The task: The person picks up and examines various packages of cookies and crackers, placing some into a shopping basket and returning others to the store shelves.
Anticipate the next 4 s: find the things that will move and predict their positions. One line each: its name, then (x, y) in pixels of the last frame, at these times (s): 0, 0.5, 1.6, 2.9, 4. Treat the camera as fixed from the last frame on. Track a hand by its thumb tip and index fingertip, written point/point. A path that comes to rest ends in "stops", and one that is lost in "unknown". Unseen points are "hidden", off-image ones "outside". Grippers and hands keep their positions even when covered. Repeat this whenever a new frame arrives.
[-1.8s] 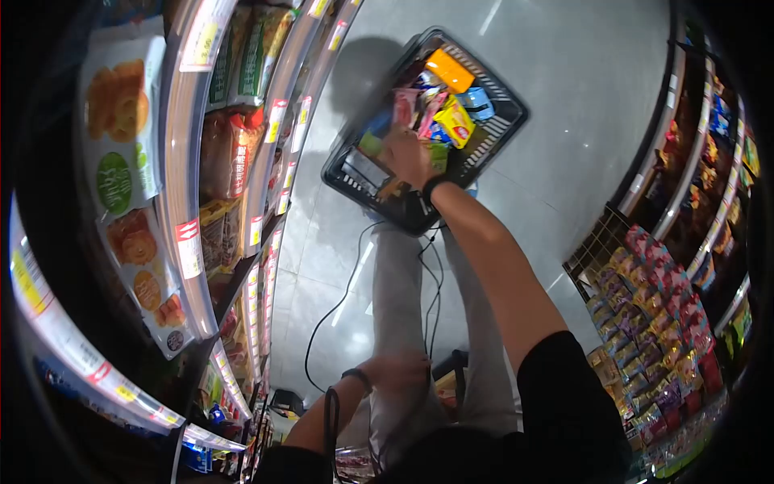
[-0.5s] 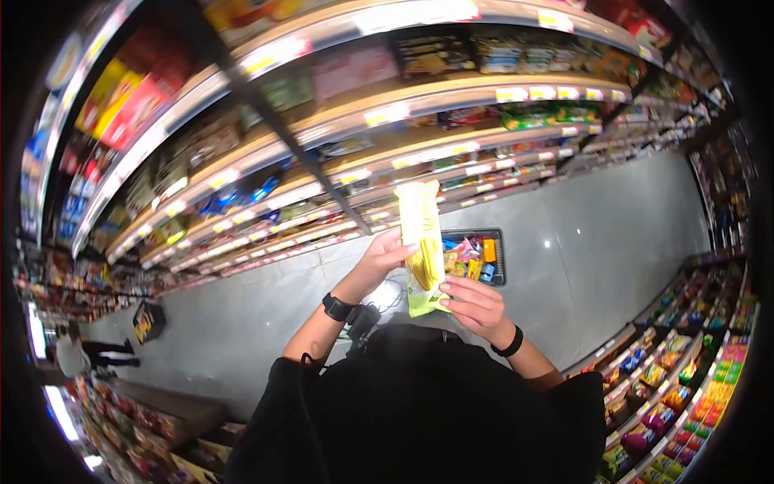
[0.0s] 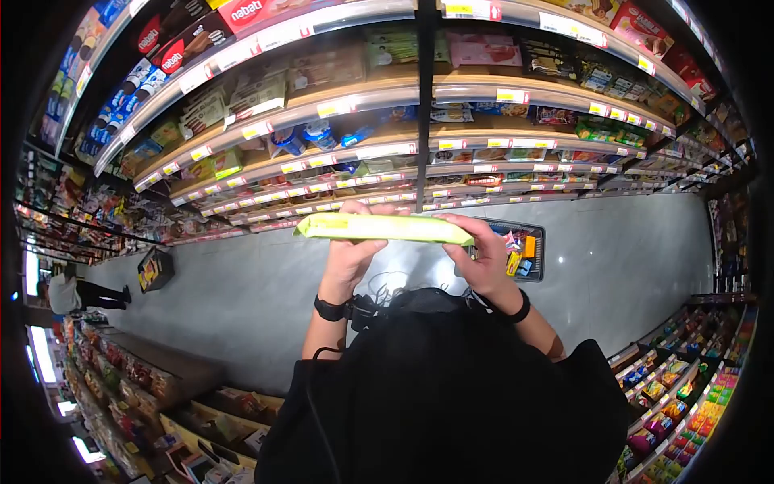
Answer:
light green cookie pack: (385, 227) (400, 214) (351, 62) (403, 66) (403, 66)
left hand: (385, 245)/(366, 216) (404, 215)/(382, 191) (320, 68)/(317, 61) (390, 79)/(391, 74) (467, 350)/(481, 345)
right hand: (444, 247)/(448, 219) (469, 216)/(469, 192) (455, 147)/(446, 145) (527, 233)/(516, 235) (511, 274)/(512, 276)

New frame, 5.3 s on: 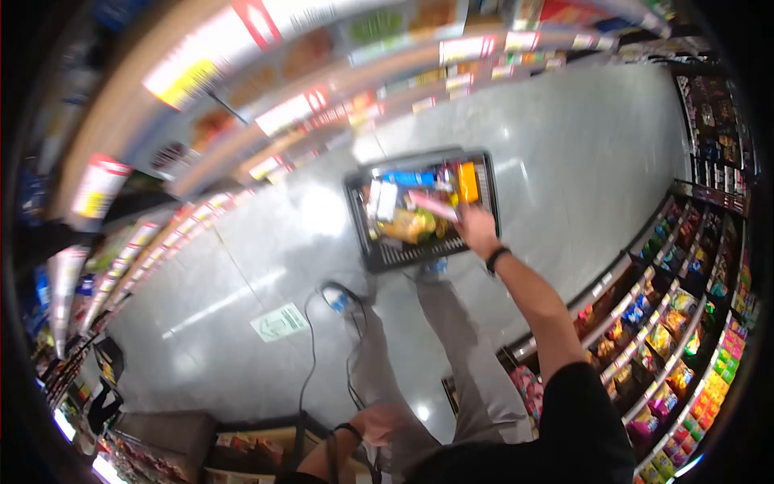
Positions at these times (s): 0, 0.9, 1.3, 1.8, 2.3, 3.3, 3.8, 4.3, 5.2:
pink Franzzi cookie pack: (433, 206) outside hidden hidden hidden hidden hidden hidden hidden
left hand: (388, 439)/(409, 420) outside unknown
right hand: (457, 222)/(462, 211) outside unknown

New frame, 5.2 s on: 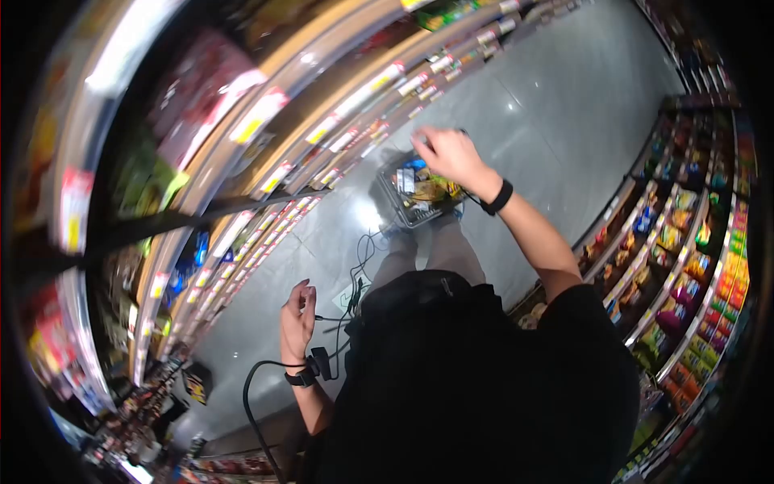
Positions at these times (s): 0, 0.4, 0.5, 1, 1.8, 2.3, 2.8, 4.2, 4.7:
dark brown cookie pack: hidden hidden hidden (405, 207) (414, 212) (421, 212) (411, 216) (422, 194) (427, 183)
left hand: (312, 290)/(309, 282) (384, 275)/(392, 269) (401, 289)/(417, 282) (404, 305)/(425, 295) (407, 297)/(426, 287) (397, 249)/(394, 237) (394, 241)/(388, 217) (363, 300)/(356, 274) (368, 282)/(358, 253)
right hand: (416, 143)/(420, 140) (458, 216)/(458, 216) (451, 215)/(451, 217) (407, 209)/(407, 211) (414, 217)/(413, 219) (434, 219)/(438, 213) (449, 240)/(446, 226) (523, 179)/(492, 165) (522, 165)/(492, 144)

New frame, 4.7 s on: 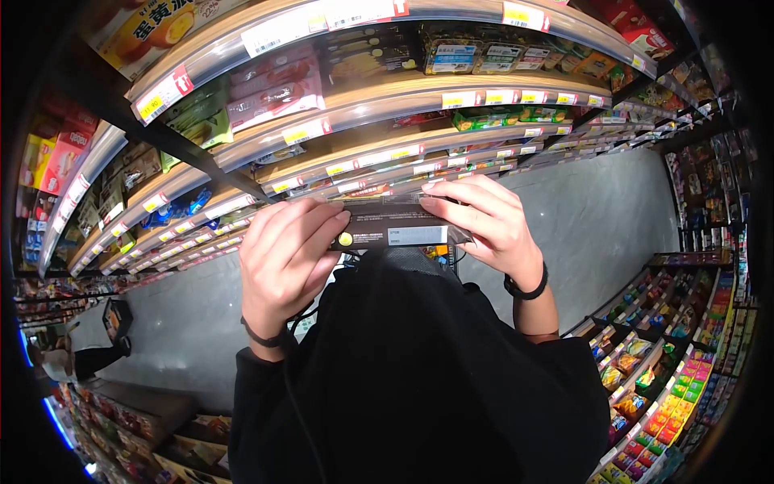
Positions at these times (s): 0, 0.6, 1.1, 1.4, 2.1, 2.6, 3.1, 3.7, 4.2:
dark brown cookie pack: (393, 225) (366, 79) (374, 62) (372, 72) stops
left hand: (332, 247)/(340, 217) (352, 90)/(347, 74) (363, 71)/(363, 48) (381, 82)/(380, 57) (334, 383)/(335, 385) (339, 353)/(341, 348) (401, 378)/(400, 375) (419, 371)/(418, 360) (412, 381)/(420, 370)
right hand: (449, 224)/(430, 199) (481, 222)/(487, 194) (520, 282)/(523, 271) (505, 293)/(509, 281) (480, 363)/(481, 362) (475, 338)/(474, 340) (514, 322)/(513, 323) (450, 307)/(451, 310) (411, 274)/(414, 277)

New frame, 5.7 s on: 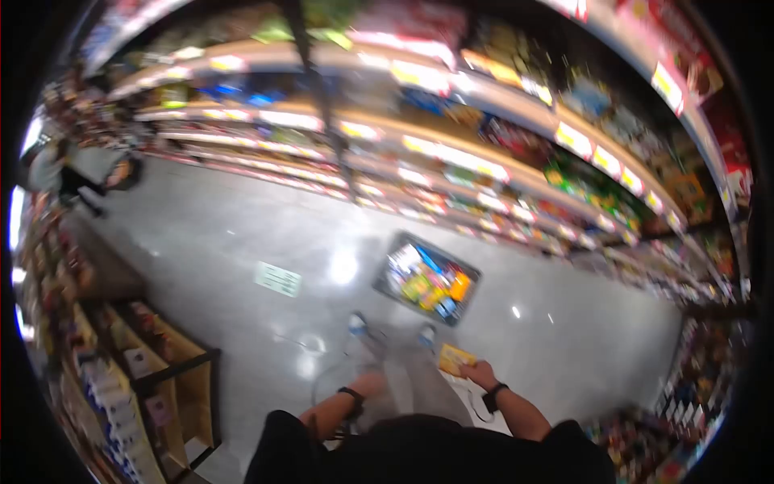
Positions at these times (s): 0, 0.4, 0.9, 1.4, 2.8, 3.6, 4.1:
yellow cracker pack: (457, 361) (366, 347) (181, 420) (151, 412) (66, 258) (50, 205) (62, 145)
left hand: (383, 387)/(381, 384) (327, 372)/(311, 336) (182, 441)/(154, 408) (133, 424)/(129, 396) (71, 263)/(62, 260) (53, 217)/(45, 222) (63, 157)/(55, 161)
right hand: (459, 366)/(465, 370) (398, 358)/(401, 350) (213, 443)/(187, 414) (139, 389)/(164, 398) (80, 252)/(64, 245) (64, 192)/(58, 187) (76, 138)/(72, 133)

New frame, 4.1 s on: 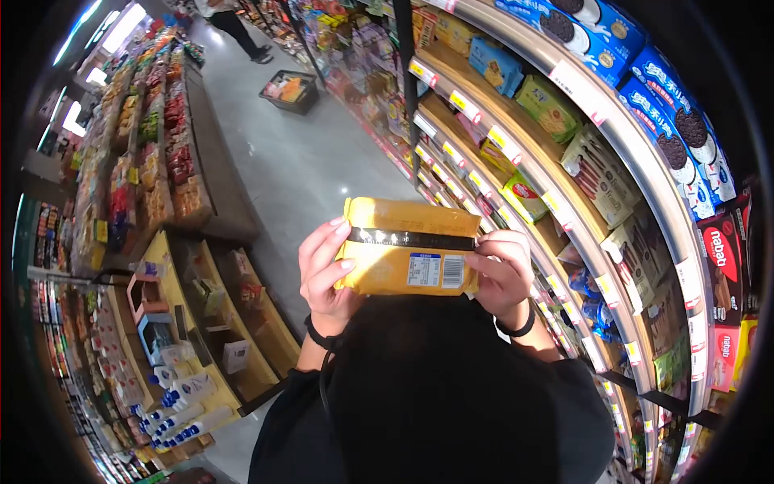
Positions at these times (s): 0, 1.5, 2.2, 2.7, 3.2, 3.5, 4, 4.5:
yellow cracker pack: (409, 248) (431, 36) (428, 32) (424, 23) hidden hidden hidden hidden
left hand: (378, 259)/(346, 259) (377, 45)/(387, 40) (364, 66)/(374, 70) (368, 98)/(382, 104) (420, 259)/(423, 259) (438, 298)/(434, 296) (528, 373)/(524, 372) (502, 393)/(500, 387)
right hand: (458, 262)/(468, 258) (455, 60)/(462, 72) (448, 52)/(458, 54) (445, 82)/(460, 78) outside outside unknown

